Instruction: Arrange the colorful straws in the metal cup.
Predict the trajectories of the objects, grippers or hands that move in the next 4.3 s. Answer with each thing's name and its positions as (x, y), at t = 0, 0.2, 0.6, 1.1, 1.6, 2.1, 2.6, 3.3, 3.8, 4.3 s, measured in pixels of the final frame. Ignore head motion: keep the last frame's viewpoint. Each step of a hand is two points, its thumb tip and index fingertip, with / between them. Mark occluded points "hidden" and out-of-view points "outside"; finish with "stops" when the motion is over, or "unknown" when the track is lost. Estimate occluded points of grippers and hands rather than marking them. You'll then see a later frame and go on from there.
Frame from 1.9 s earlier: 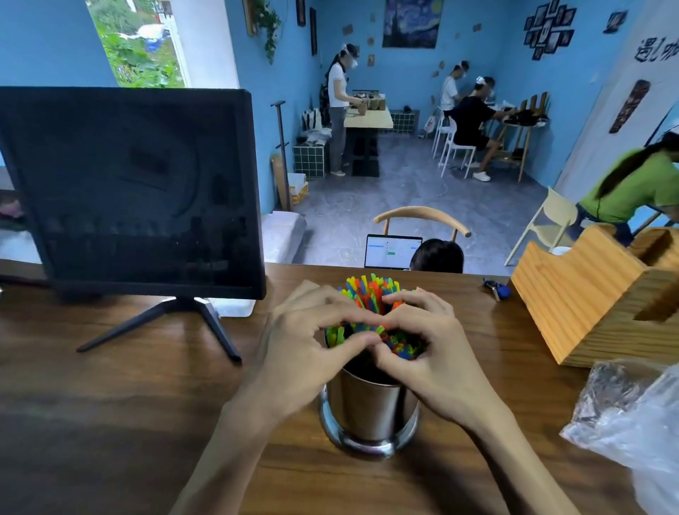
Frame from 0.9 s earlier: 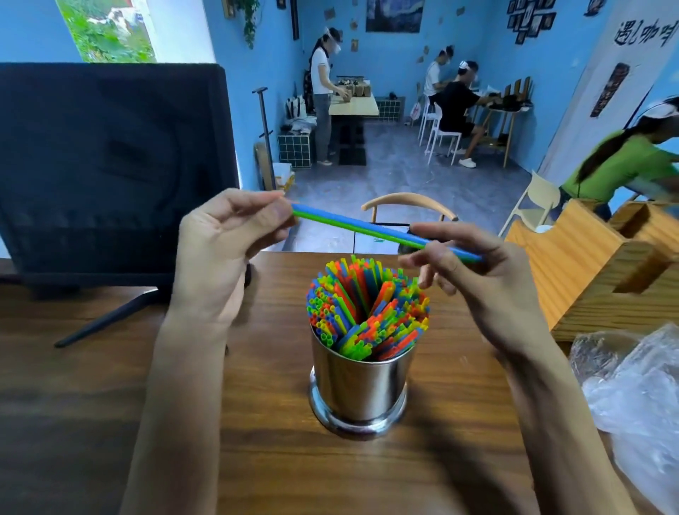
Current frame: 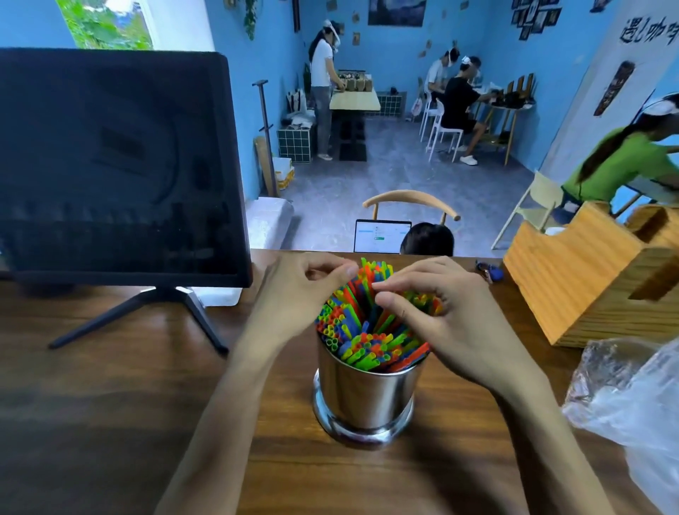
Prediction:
orange and yellow straws: hidden hidden hidden (426, 241) (407, 280) (384, 313) hidden hidden hidden hidden
pair of yellow straws: hidden hidden hidden hidden hidden hidden hidden (407, 237) (431, 267) (390, 318)
right hand: (381, 299)/(376, 291) (396, 271)/(378, 268) (359, 295)/(351, 278) (508, 245)/(472, 231) (405, 262)/(427, 205) (382, 284)/(371, 282) (375, 285)/(365, 277) (478, 229)/(464, 230) (451, 229)/(492, 187) (391, 271)/(375, 271)

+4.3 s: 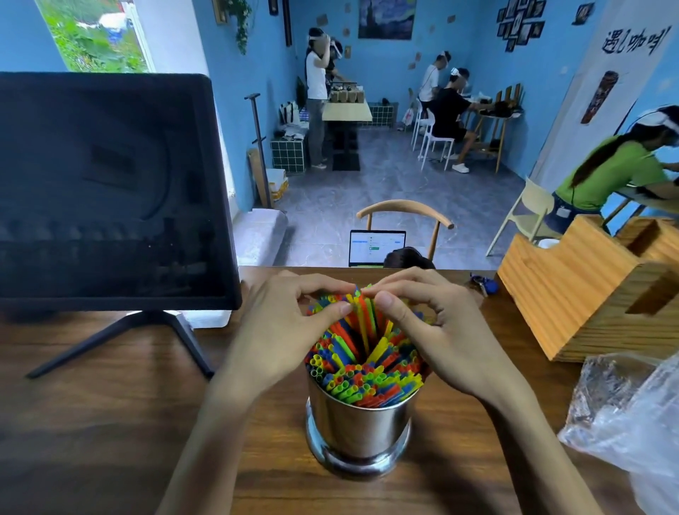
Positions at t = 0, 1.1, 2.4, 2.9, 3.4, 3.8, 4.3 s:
green and yellow straws: hidden hidden hidden (287, 258) (450, 258) (381, 307) hidden
left hand: (348, 300)/(353, 284) (279, 246)/(254, 226) (359, 287)/(356, 285) (207, 213)/(220, 212) (361, 299)/(355, 283) (358, 283)/(363, 259) (357, 306)/(366, 293)
right hand: (381, 297)/(366, 295) (431, 282)/(415, 270) (369, 297)/(361, 285) (374, 291)/(351, 284) (517, 228)/(480, 239) (366, 311)/(362, 260) (366, 310)/(346, 289)

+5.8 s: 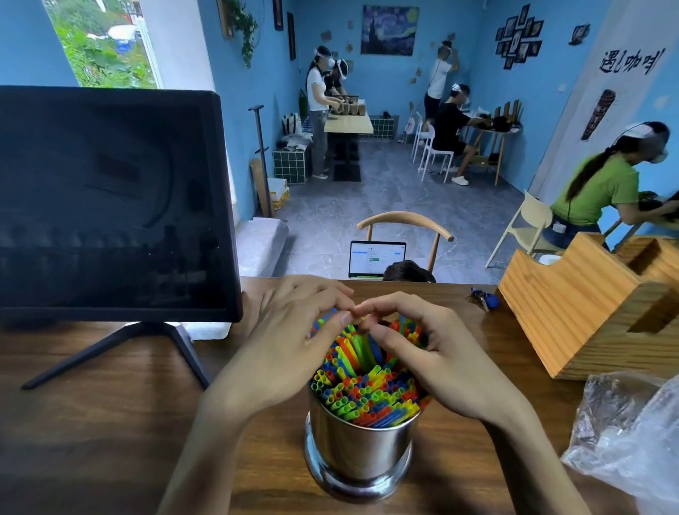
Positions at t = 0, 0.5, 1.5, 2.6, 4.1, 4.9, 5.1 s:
blue and yellow straws: hidden hidden hidden hidden (422, 281) (457, 286) (396, 323)
left hand: (352, 311)/(358, 313) (375, 351)/(366, 324) (371, 321)/(368, 312) (350, 313)/(352, 309) (322, 317)/(333, 299) (339, 294)/(338, 275) (343, 307)/(344, 296)
right hand: (374, 325)/(357, 308) (388, 335)/(362, 296) (386, 323)/(380, 277) (428, 281)/(452, 257) (497, 282)/(464, 263) (491, 257)/(548, 215) (393, 308)/(396, 265)

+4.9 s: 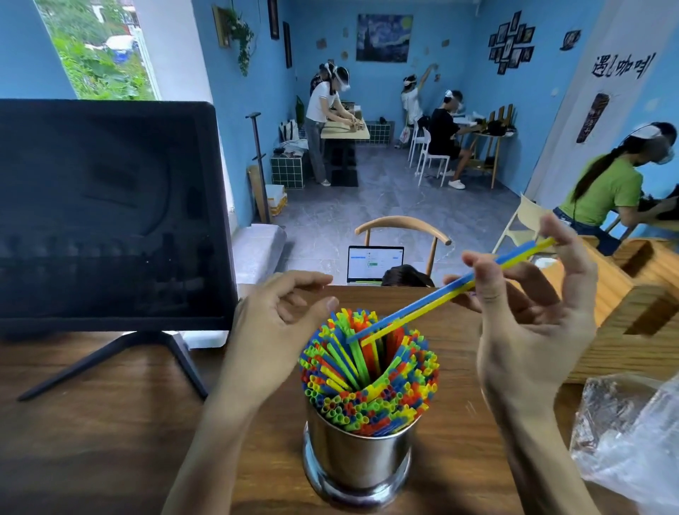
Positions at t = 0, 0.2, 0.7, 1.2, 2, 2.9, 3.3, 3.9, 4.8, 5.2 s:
blue and yellow straws: (451, 292) (391, 329) hidden hidden hidden hidden hidden hidden hidden hidden
blue straw: hidden hidden (342, 319) (415, 281) hidden hidden hidden hidden hidden hidden
small bunch of blue straws: hidden hidden hidden hidden hidden (321, 292) (429, 278) hidden hidden hidden
blue straw: hidden hidden hidden hidden hidden hidden hidden hidden (313, 276) (417, 292)
left hand: (335, 301)/(333, 282) (339, 314)/(340, 303) (316, 279)/(309, 263) (311, 299)/(313, 280) (363, 333)/(369, 311) (266, 259)/(277, 226) (333, 302)/(329, 292) (372, 328)/(374, 321) (283, 267)/(265, 255) (364, 347)/(357, 318)
right hand: (483, 263)/(539, 221) (388, 315)/(390, 272) (367, 328)/(358, 286) (491, 280)/(463, 268) (383, 313)/(373, 299) (374, 332)/(364, 330) (505, 262)/(481, 257) (372, 318)/(375, 299) (382, 308)/(370, 296) (447, 282)/(430, 266)

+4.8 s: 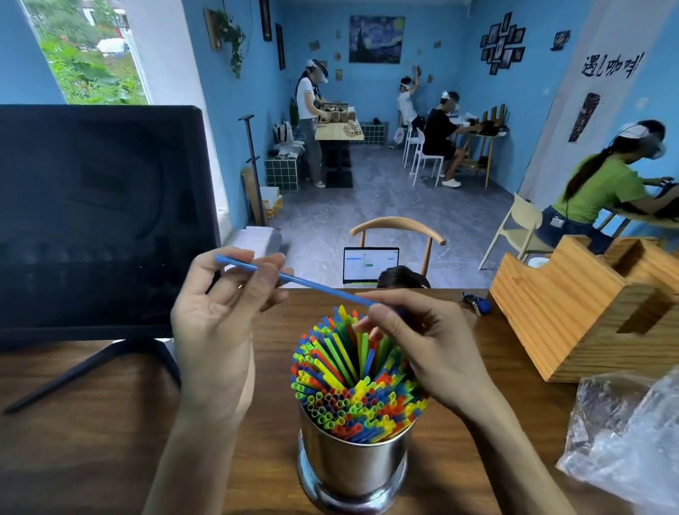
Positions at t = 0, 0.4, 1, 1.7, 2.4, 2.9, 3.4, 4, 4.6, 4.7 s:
blue straw: (302, 282) (408, 297) hidden hidden hidden hidden hidden hidden hidden hidden
red and blue straws: hidden hidden hidden hidden (330, 328) (332, 288) (426, 298) (365, 356) hidden hidden
left hand: (270, 274)/(252, 262) (356, 353)/(348, 324) (352, 328)/(355, 296) (335, 313)/(335, 314) (308, 282)/(306, 277) (207, 251)/(217, 256) (357, 362)/(347, 358) (342, 312)/(342, 315) (371, 340)/(371, 323) (371, 339)/(371, 326)
right hand: (373, 314)/(361, 301) (436, 287)/(421, 270) (361, 333)/(358, 332) (382, 317)/(383, 323) (353, 339)/(340, 313) (397, 309)/(385, 288) (467, 261)/(487, 226) (375, 310)/(372, 327) (368, 315)/(365, 319) (366, 317)/(360, 318)

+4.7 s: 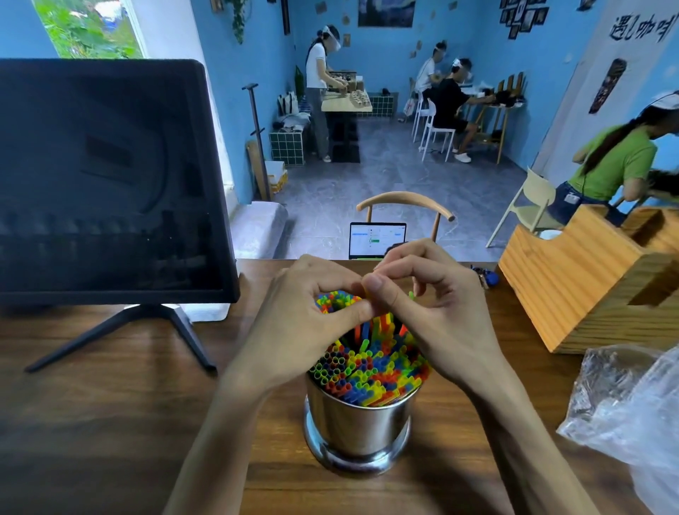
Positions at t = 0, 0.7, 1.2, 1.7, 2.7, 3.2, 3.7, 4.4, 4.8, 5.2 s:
pair of yellow straws: hidden (360, 294) (370, 301) (362, 301) (321, 253) (428, 251) (416, 279) hidden hidden hidden
single yellow straw: hidden hidden hidden hidden hidden hidden hidden (388, 238) (454, 260) (380, 319)
left hand: (379, 302)/(379, 289) (371, 287)/(362, 262) (366, 289)/(367, 272) (360, 287)/(362, 264) (241, 213)/(229, 188) (339, 301)/(335, 276) (342, 278)/(338, 254) (281, 230)/(270, 222) (332, 279)/(332, 267) (328, 330)/(297, 347)
right hand: (374, 279)/(368, 281) (380, 298)/(375, 267) (379, 284)/(383, 253) (370, 304)/(373, 267) (372, 290)/(355, 284) (487, 219)/(474, 219) (412, 251)/(453, 202) (433, 241)/(422, 245) (455, 228)/(480, 181) (386, 269)/(375, 274)

